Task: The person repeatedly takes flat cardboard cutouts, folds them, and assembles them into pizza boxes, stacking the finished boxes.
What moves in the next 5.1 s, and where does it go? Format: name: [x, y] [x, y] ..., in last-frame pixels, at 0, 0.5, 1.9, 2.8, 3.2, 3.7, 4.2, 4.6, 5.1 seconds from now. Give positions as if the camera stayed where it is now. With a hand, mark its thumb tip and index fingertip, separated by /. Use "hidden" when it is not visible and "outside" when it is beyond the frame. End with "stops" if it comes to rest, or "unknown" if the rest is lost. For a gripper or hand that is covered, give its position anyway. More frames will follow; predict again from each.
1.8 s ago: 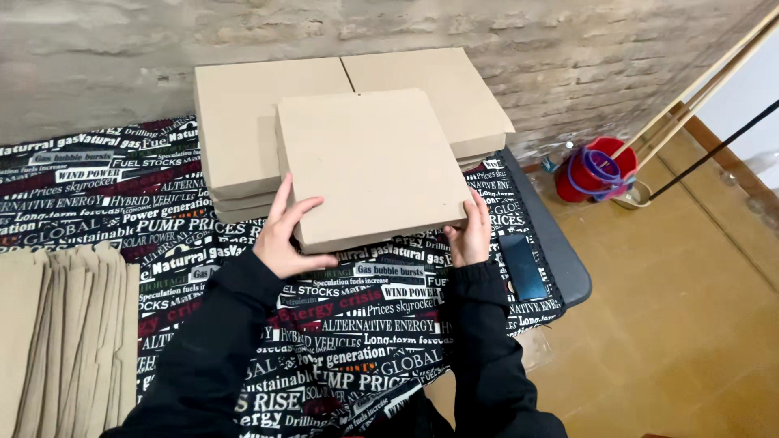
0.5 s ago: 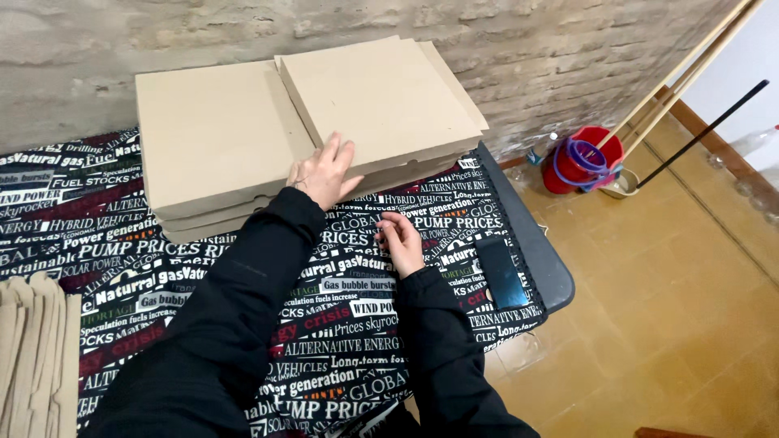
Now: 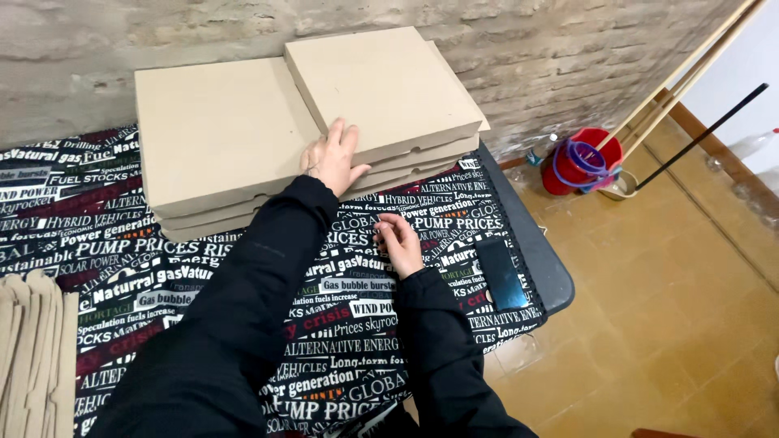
closed cardboard pizza box: [383, 92] [363, 111] stops
left hand: [364, 167]/[354, 128] [328, 231]/[304, 177] outside outside outside outside outside outside outside
right hand: [383, 224]/[379, 216] [382, 230]/[378, 223] [377, 233]/[374, 231] [367, 245]/[364, 240] [193, 400]/[183, 362] outside outside outside outside

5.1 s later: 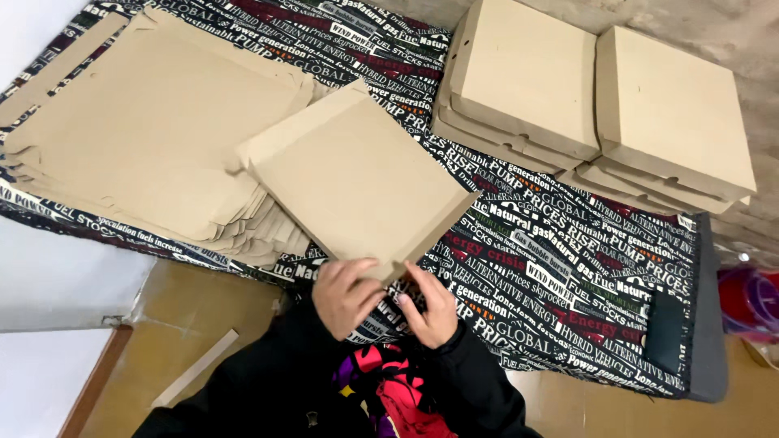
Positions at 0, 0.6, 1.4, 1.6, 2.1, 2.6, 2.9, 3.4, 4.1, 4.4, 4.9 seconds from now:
cardboard pizza box base: [359, 183] [412, 219] [432, 222] [433, 223] [464, 235] [465, 250] [499, 258] stops
cardboard pizza box lid: [152, 122] [152, 122] [152, 122] [152, 122] [152, 122] [152, 122] [163, 131] [165, 139] [270, 157] [332, 206] [339, 204]
left hand: [379, 291]/[375, 283] [292, 266]/[315, 246] [348, 290]/[347, 278] [345, 300]/[357, 272] [411, 355]/[431, 343] [285, 246]/[284, 225] [224, 229]/[210, 214] [224, 229]/[221, 221] [273, 247]/[277, 245] [324, 311]/[324, 306] [318, 311]/[305, 311]
right hand: [399, 295]/[406, 262] [468, 312]/[478, 306] [490, 308]/[491, 301] [495, 310]/[493, 299] [510, 314]/[530, 298] [503, 327]/[504, 332] [568, 310]/[575, 289] [471, 300]/[472, 279] [376, 295]/[376, 260] [371, 284]/[380, 251] [366, 283]/[374, 278]

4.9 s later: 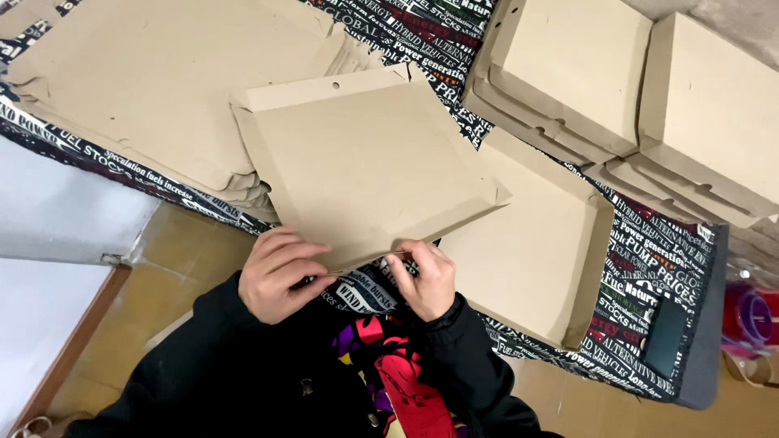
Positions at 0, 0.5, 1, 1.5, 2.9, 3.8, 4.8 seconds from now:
cardboard pizza box lid: [365, 168] [386, 167] [416, 160] [469, 172] [501, 248] [498, 205] [306, 155]
left hand: [336, 276]/[323, 274] [337, 269]/[327, 269] [325, 275]/[318, 270] [324, 295]/[322, 288] [274, 287]/[287, 284] [274, 271]/[285, 264] [234, 214]/[252, 207]
right hand: [385, 253]/[393, 249] [381, 255]/[390, 251] [451, 246]/[468, 231] [555, 250]/[540, 217] [595, 258]/[583, 225] [585, 241]/[569, 216] [380, 254]/[385, 243]

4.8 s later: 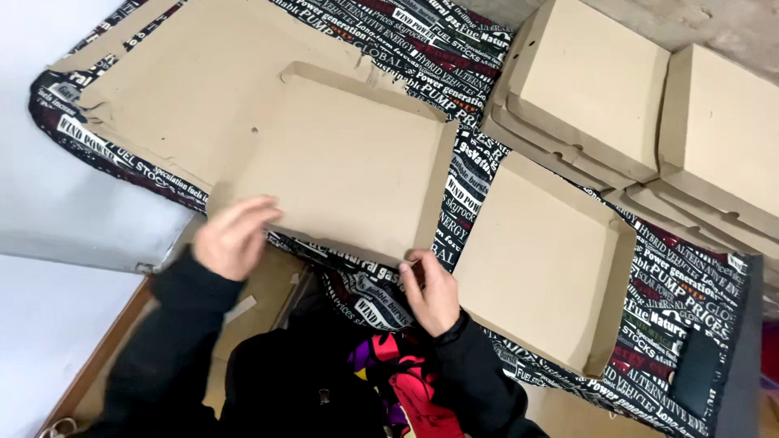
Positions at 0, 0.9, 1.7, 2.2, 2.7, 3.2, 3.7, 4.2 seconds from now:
cardboard pizza box base: [544, 262] [544, 262] [544, 262] [544, 262] [544, 262] [522, 234] [549, 256] [553, 256]
cardboard pizza box lid: [343, 164] [346, 162] [343, 155] [379, 136] [641, 238] [736, 298] outside outside
left hand: [266, 225]/[282, 219] [237, 216]/[238, 212] [248, 235]/[254, 219] [260, 224]/[270, 216] [460, 276]/[469, 277] [511, 339]/[521, 285] [465, 299]/[465, 296] [467, 300]/[467, 300]
right hand: [399, 267]/[404, 257] [410, 266]/[413, 255] [456, 337]/[451, 312] [547, 371]/[520, 367] [707, 427]/[699, 381] outside outside outside

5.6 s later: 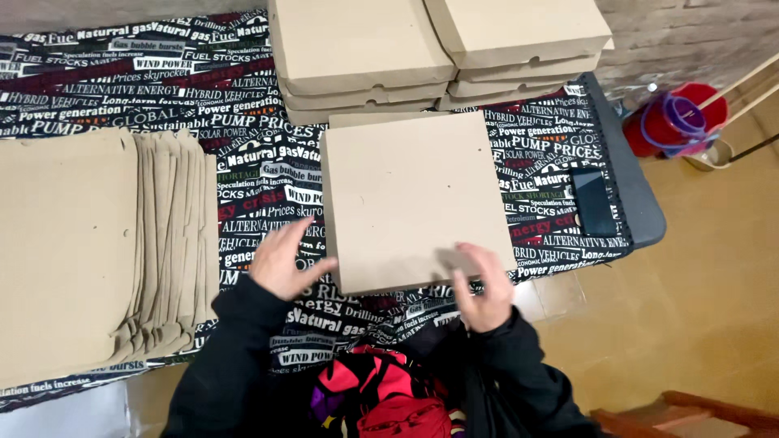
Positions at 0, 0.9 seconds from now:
left hand: [337, 258]/[312, 212] [342, 127]/[332, 125]
right hand: [452, 271]/[457, 250] [495, 247]/[505, 233]

